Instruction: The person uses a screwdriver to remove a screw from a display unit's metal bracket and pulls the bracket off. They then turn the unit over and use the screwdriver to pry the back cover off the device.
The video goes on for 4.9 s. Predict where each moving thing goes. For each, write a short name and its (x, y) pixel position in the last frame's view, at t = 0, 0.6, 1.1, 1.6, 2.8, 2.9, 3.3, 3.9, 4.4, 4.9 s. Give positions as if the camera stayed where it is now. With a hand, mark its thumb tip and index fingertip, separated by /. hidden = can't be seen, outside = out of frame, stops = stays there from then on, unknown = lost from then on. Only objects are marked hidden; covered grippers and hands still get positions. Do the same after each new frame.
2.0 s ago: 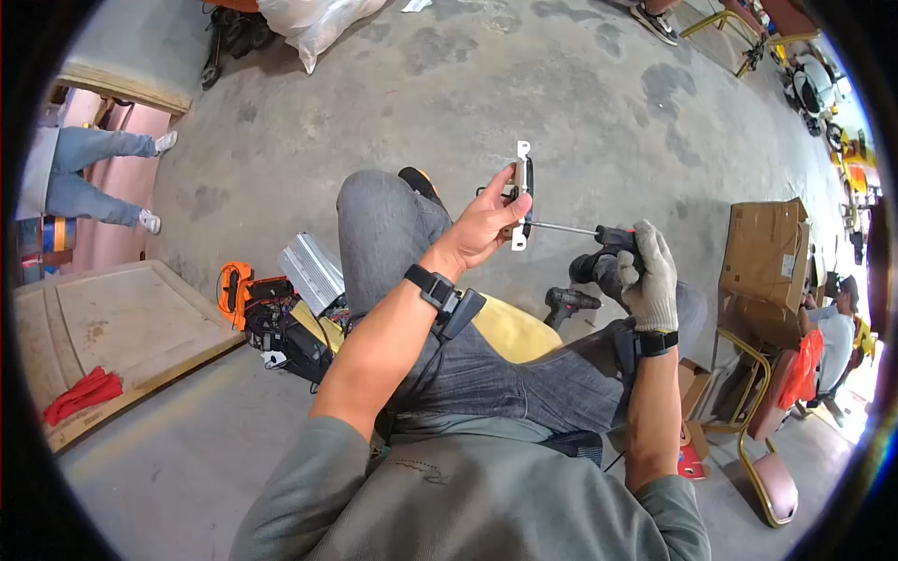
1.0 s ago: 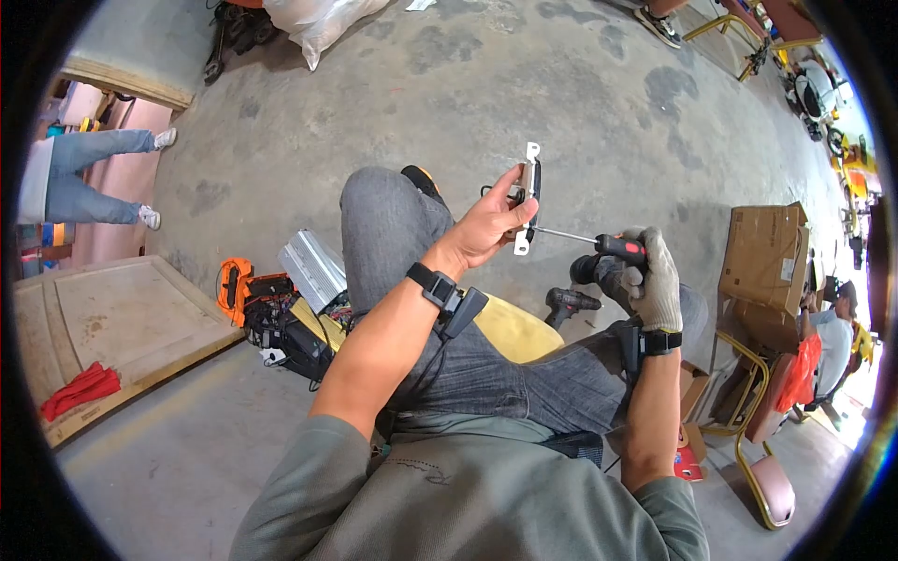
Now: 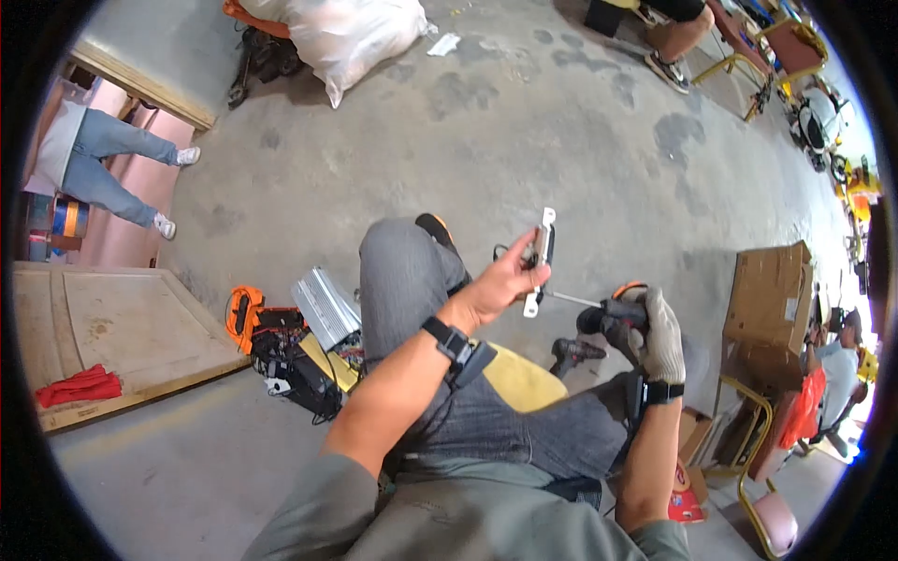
screwdriver with black and red handle: (606, 306) (605, 303) (606, 301) (604, 303) (586, 308) (587, 307) (589, 310) (575, 287) (535, 288) (539, 284)
black oval cover: (549, 257) (551, 256) (548, 255) (547, 257) (529, 258) (530, 258) (533, 260) (532, 262) (543, 259) (546, 265)
left hand: (546, 270)/(541, 234) (549, 267)/(543, 232) (548, 266)/(541, 229) (549, 265)/(540, 231) (520, 231)/(531, 229) (521, 232)/(531, 230) (523, 235)/(532, 233) (521, 235)/(531, 239) (531, 242)/(537, 246) (537, 253)/(543, 261)
right hand: (636, 304)/(635, 295) (649, 296)/(636, 291) (649, 301)/(642, 291) (650, 301)/(644, 288) (627, 312)/(618, 306) (634, 303)/(622, 298) (636, 303)/(620, 300) (545, 307)/(556, 303) (531, 311)/(542, 294) (531, 312)/(541, 298)

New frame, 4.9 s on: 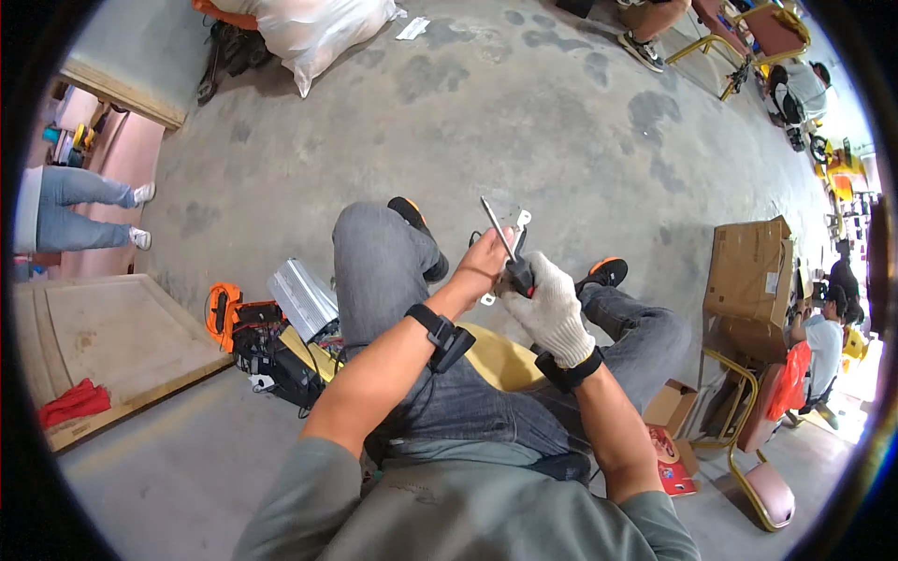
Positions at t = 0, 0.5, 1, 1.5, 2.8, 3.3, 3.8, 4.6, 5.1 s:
screwdriver with black and red handle: (514, 261) (526, 261) (511, 267) (518, 263) (516, 270) (514, 261) (512, 269) (556, 260) (524, 273)
right hand: (507, 290)/(516, 275) (510, 292)/(523, 269) (507, 294)/(517, 275) (507, 291)/(520, 278) (508, 295)/(521, 276) (508, 294)/(523, 274) (506, 302)/(522, 282) (529, 283)/(542, 269) (512, 295)/(525, 277)

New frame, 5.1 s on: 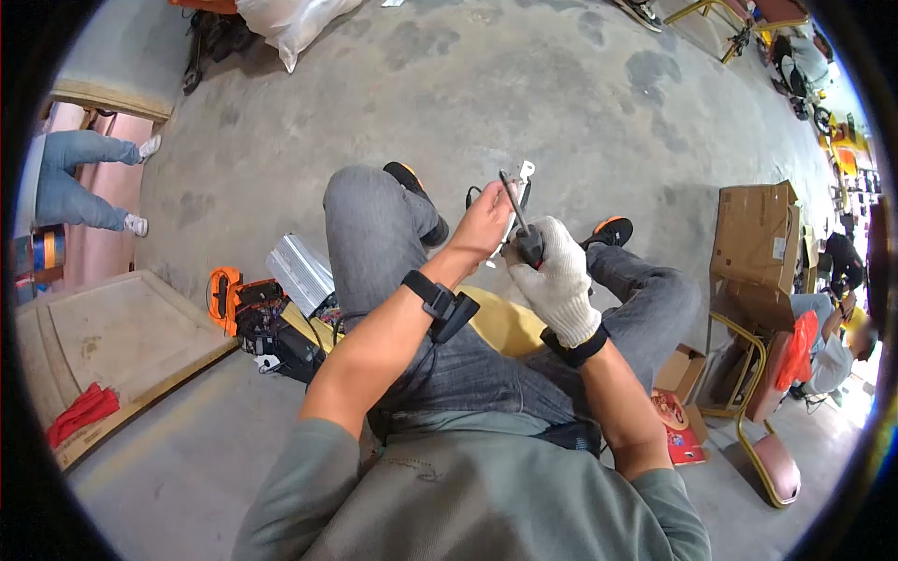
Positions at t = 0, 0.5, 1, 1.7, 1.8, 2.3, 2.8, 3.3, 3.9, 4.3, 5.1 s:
screwdriver with black and red handle: (525, 231) (526, 229) (521, 237) (582, 180) (580, 178) (572, 174) (578, 168) (566, 158) (561, 216) stops
display unit with metal bracket: (511, 213) (515, 219) (512, 226) (483, 193) (476, 192) (472, 196) (470, 188) (484, 190) (515, 222) stops
black oval cover: (525, 199) (529, 208) (528, 220) (495, 198) (488, 197) (489, 192) (487, 186) (497, 189) (527, 217) (535, 224) (540, 221)
left hand: (512, 187)/(520, 190) (515, 192)/(519, 194) (521, 202)/(525, 210) (477, 162)/(507, 183) (472, 164)/(500, 182) (465, 165)/(503, 170) (462, 160)/(501, 162) (477, 167)/(498, 160) (515, 207)/(528, 192) (512, 203)/(528, 192) (505, 197)/(534, 201)
right hand: (513, 255)/(526, 235) (513, 262)/(524, 241) (513, 261)/(526, 248) (555, 207)/(562, 207) (555, 201)/(561, 200) (552, 192)/(557, 191) (557, 180)/(560, 183) (564, 180)/(560, 162) (517, 252)/(541, 214) (526, 251)/(539, 218) (535, 250)/(543, 218)

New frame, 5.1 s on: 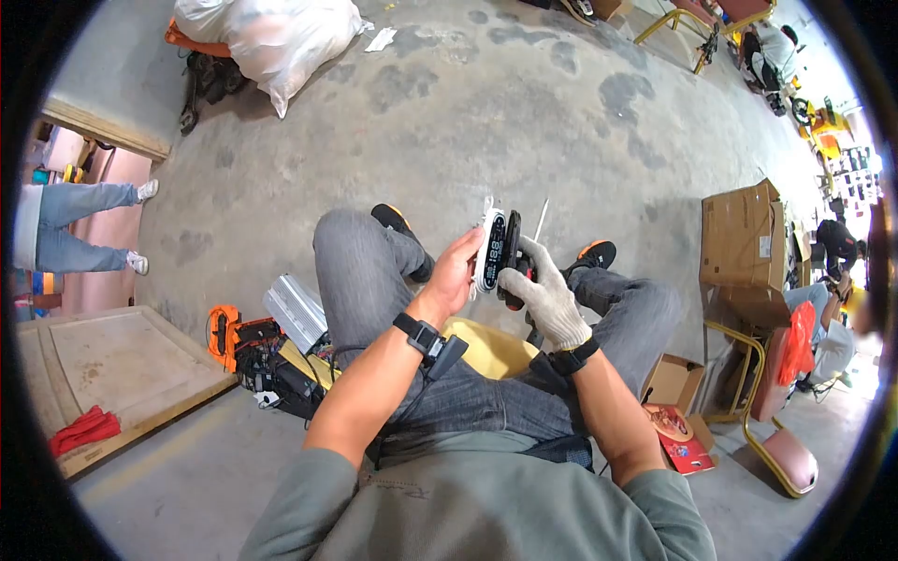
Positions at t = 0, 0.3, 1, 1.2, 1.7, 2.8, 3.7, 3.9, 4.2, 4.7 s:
screwdriver with black and red handle: (535, 244) (533, 242) (531, 242) (533, 242) (534, 241) (551, 236) (571, 237) (570, 236) (567, 235) (581, 234)
black oval cover: (511, 248) (510, 247) (508, 248) (509, 249) (499, 251) (511, 272) (526, 267) (526, 269) (525, 270) (536, 261)
left hand: (478, 229)/(506, 231) (480, 230)/(503, 229) (485, 233)/(504, 230) (486, 235)/(506, 230) (491, 239)/(504, 234) (502, 253)/(518, 247) (500, 251)/(512, 246) (499, 249)/(509, 243) (503, 256)/(511, 250) (492, 259)/(508, 246)
right hand: (507, 275)/(515, 246) (505, 274)/(514, 246) (504, 274)/(515, 242) (502, 275)/(514, 245) (508, 264)/(516, 245) (531, 249)/(529, 244) (553, 242)/(542, 237) (552, 240)/(541, 239) (549, 242)/(540, 242) (563, 242)/(552, 237)

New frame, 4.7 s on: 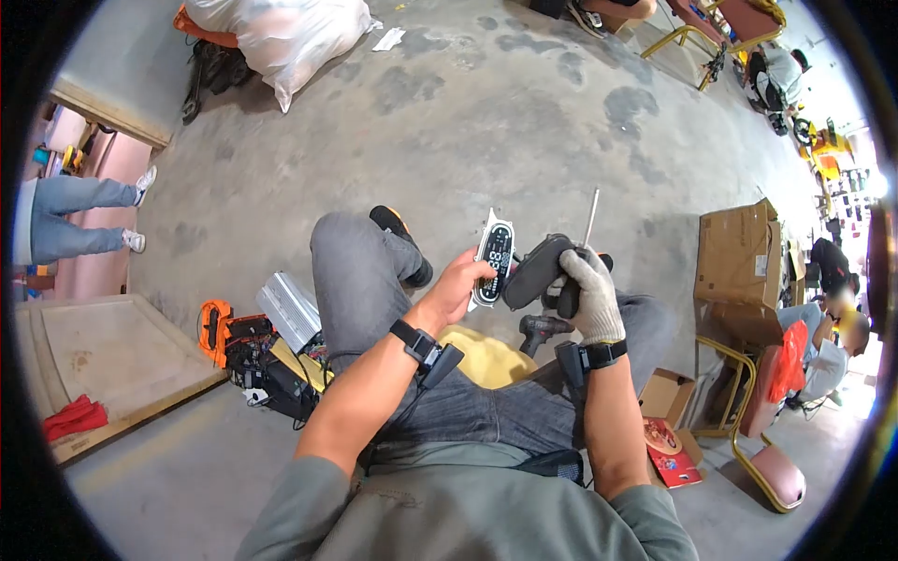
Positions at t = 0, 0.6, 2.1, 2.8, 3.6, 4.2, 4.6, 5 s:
screwdriver with black and red handle: (584, 247) (580, 249) (574, 250) (580, 253) (554, 255) (565, 253) (561, 258) (555, 261)
display unit with metal bracket: (494, 259) (493, 258) (498, 264) (506, 264) (517, 273) stops
black oval cover: (537, 272) (535, 273) (530, 287) (543, 273) (529, 291) (540, 286) stops
left hand: (493, 268)/(509, 255) (493, 269)/(508, 255) (504, 275)/(512, 260) (509, 271)/(518, 252) (523, 289)/(528, 278) (522, 289)/(528, 278) (518, 271)/(527, 276) (523, 280)/(526, 280)
right hand: (565, 255)/(554, 249) (565, 256)/(555, 248) (556, 257)/(546, 257) (563, 262)/(561, 256) (524, 262)/(538, 260) (546, 253)/(542, 261) (542, 253)/(538, 262) (534, 259)/(532, 267)

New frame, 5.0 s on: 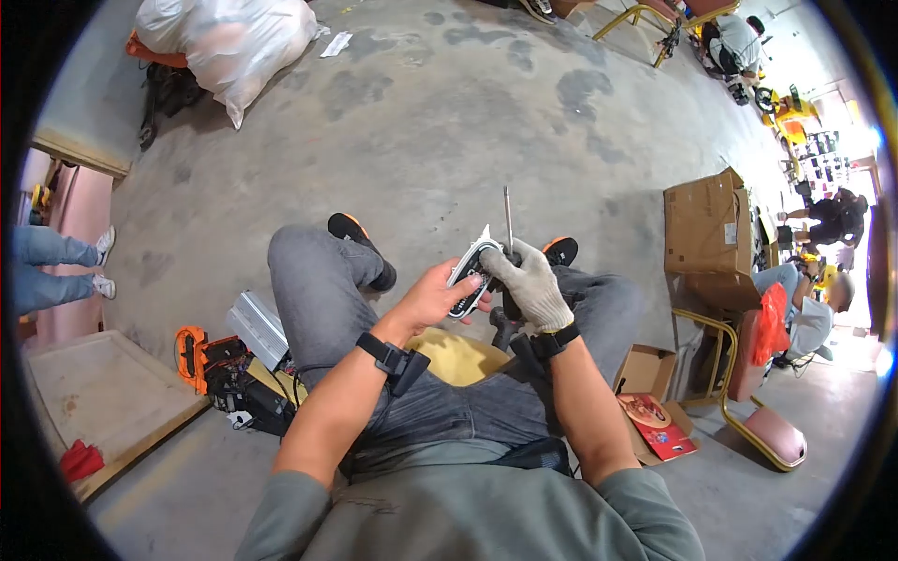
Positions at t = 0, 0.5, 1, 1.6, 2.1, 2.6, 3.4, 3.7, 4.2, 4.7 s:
screwdriver with black and red handle: (511, 252) (515, 251) (530, 246) (534, 246) (527, 248) (527, 250) (518, 255) (514, 253) (508, 256) (509, 260)
display unit with metal bracket: (471, 275) (477, 275) (487, 271) (492, 269) (487, 273) (485, 273) (480, 281) (475, 280) (474, 273) (479, 271)
black oval cover: (495, 286) (505, 286) (515, 285) (518, 285) (514, 287) (512, 287) hidden hidden hidden hidden
left hand: (479, 275)/(483, 275) (483, 296)/(490, 272) (482, 297)/(492, 262) (482, 289)/(485, 300) (488, 282)/(487, 296) (488, 307)/(486, 300) (489, 282)/(488, 265) (489, 286)/(488, 268) stops
right hand: (488, 253)/(488, 261) (491, 253)/(491, 263) (508, 241)/(499, 250) (512, 240)/(506, 252) (505, 246)/(500, 254) (503, 249)/(497, 255) (495, 255)/(497, 263) (491, 252)/(488, 261) (483, 261)/(490, 259) (481, 263)/(492, 262)

